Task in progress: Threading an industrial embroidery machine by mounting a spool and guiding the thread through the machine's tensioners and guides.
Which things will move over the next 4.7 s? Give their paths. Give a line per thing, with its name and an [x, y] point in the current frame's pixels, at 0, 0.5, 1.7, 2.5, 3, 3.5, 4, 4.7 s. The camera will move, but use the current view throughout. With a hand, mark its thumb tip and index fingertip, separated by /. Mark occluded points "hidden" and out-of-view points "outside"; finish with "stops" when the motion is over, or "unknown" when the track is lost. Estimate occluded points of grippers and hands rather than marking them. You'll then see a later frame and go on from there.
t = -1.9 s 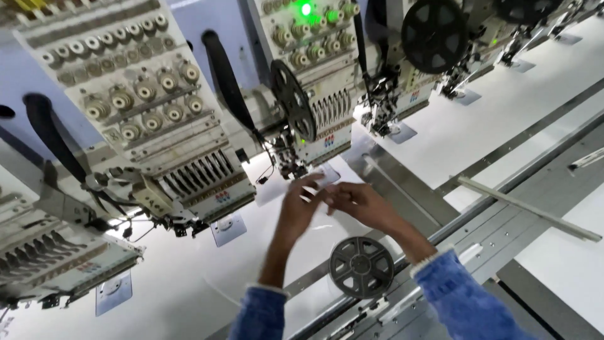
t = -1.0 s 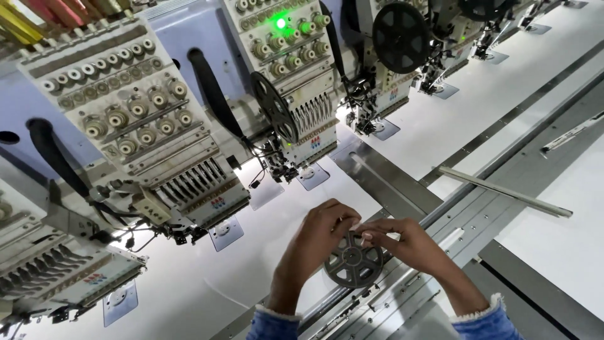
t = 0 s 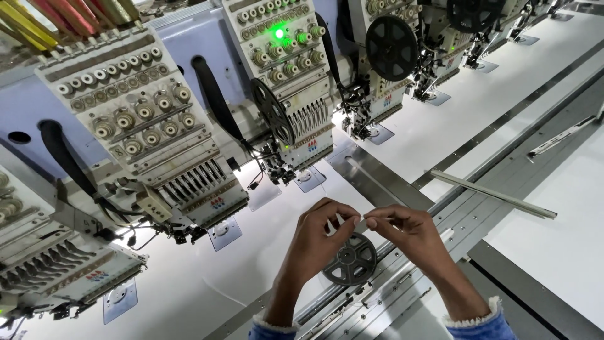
thin white sequin strip: [363, 219] [363, 221] [367, 228] [371, 239] [369, 233] stops
left hand: [354, 220]/[358, 220] [355, 224]/[359, 223] [363, 233]/[361, 228] [366, 247]/[367, 241] [360, 241]/[360, 236] [358, 237]/[358, 235] [360, 240]/[358, 237] [359, 254]/[363, 239]
right hand: [369, 221]/[364, 217] [367, 224]/[363, 219] [369, 227]/[368, 231] [364, 243]/[377, 252] [378, 231]/[377, 237] [368, 237]/[365, 231] [367, 240]/[366, 234] [362, 239]/[353, 246]

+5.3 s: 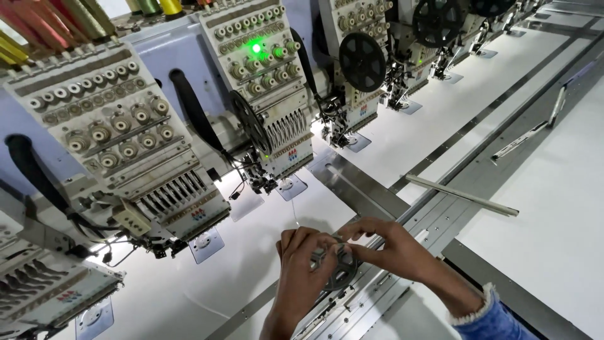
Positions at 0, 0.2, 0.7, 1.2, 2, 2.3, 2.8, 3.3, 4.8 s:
thin white sequin strip: [342, 242] [340, 242] [337, 245] [337, 247] [346, 261] [345, 252] [338, 248] [343, 252] [340, 247]
left hand: [337, 250]/[336, 247] [336, 248]/[338, 245] [332, 250]/[334, 247] [333, 253]/[332, 250] [342, 274]/[341, 262] [335, 258]/[338, 252] [333, 253]/[335, 253] [337, 256]/[339, 255] [332, 245]/[331, 239]
right hand: [346, 251]/[337, 238] [344, 247]/[339, 241] [344, 249]/[341, 247] [341, 251]/[339, 249] [344, 269]/[352, 277] [351, 252]/[345, 258] [343, 259]/[339, 249] [348, 256]/[347, 253] outside

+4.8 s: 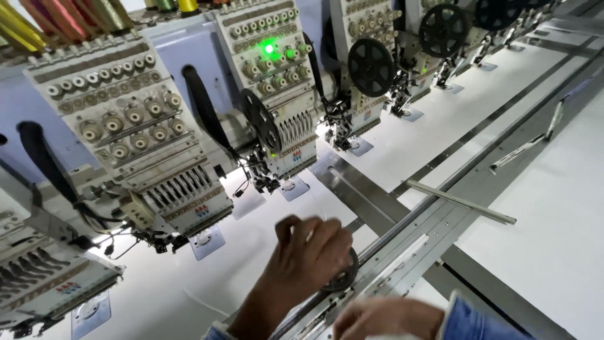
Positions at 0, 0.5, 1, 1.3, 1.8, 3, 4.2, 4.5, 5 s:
thin white sequin strip: [349, 246] [334, 246] [345, 242] [325, 236] [301, 215] [276, 195] stops
left hand: [341, 243]/[342, 237] [330, 247]/[333, 245] [343, 245]/[345, 243] [309, 233]/[317, 247] [293, 214]/[293, 218] [275, 195]/[275, 201] stops
right hand: outside [348, 283]/[348, 281] [350, 245]/[350, 245] [344, 238]/[339, 243] [305, 211]/[306, 219] [278, 195]/[279, 198] stops

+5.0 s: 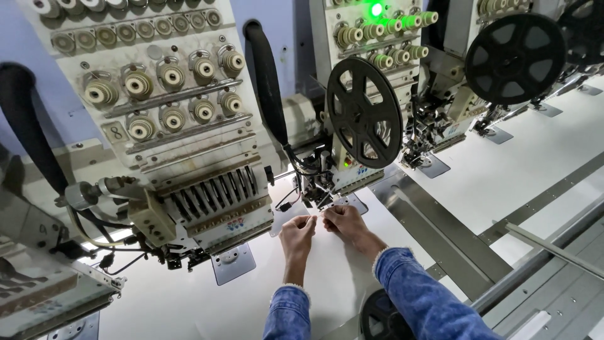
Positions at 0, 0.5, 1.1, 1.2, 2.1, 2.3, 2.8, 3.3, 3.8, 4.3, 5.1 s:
thin white sequin strip: [319, 213] [313, 207] [312, 202] [312, 203] [315, 212] [314, 210] [316, 212] [314, 209] stops

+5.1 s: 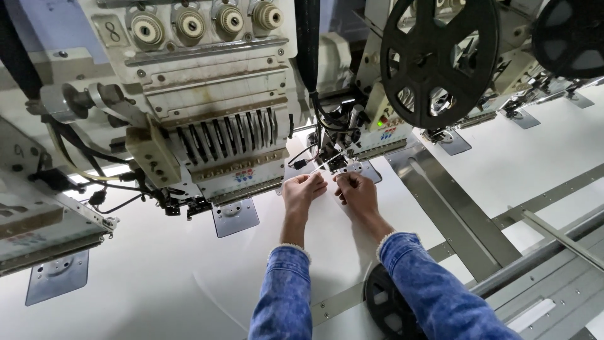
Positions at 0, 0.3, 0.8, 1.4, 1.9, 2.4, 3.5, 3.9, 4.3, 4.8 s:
right hand: [338, 179]/[334, 185] [338, 179]/[334, 186] [338, 178]/[334, 181] [337, 178]/[334, 181] [330, 172]/[333, 176] stops

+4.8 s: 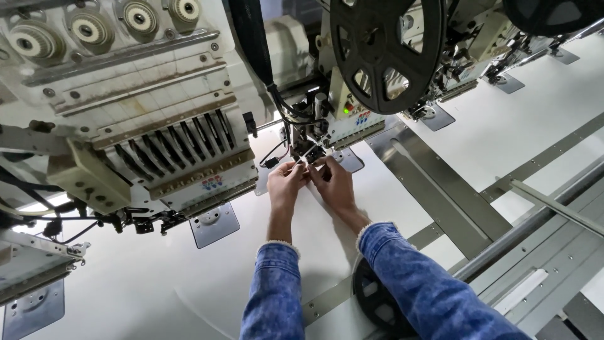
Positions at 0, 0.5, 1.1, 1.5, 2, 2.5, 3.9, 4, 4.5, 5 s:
right hand: [310, 167]/[314, 165] [310, 166]/[315, 163] [310, 167]/[315, 163] [310, 166]/[315, 163] [311, 168]/[315, 165] [323, 167]/[319, 157] [310, 167]/[315, 166] [310, 167]/[315, 165] [319, 165]/[320, 157] [314, 167]/[313, 156]

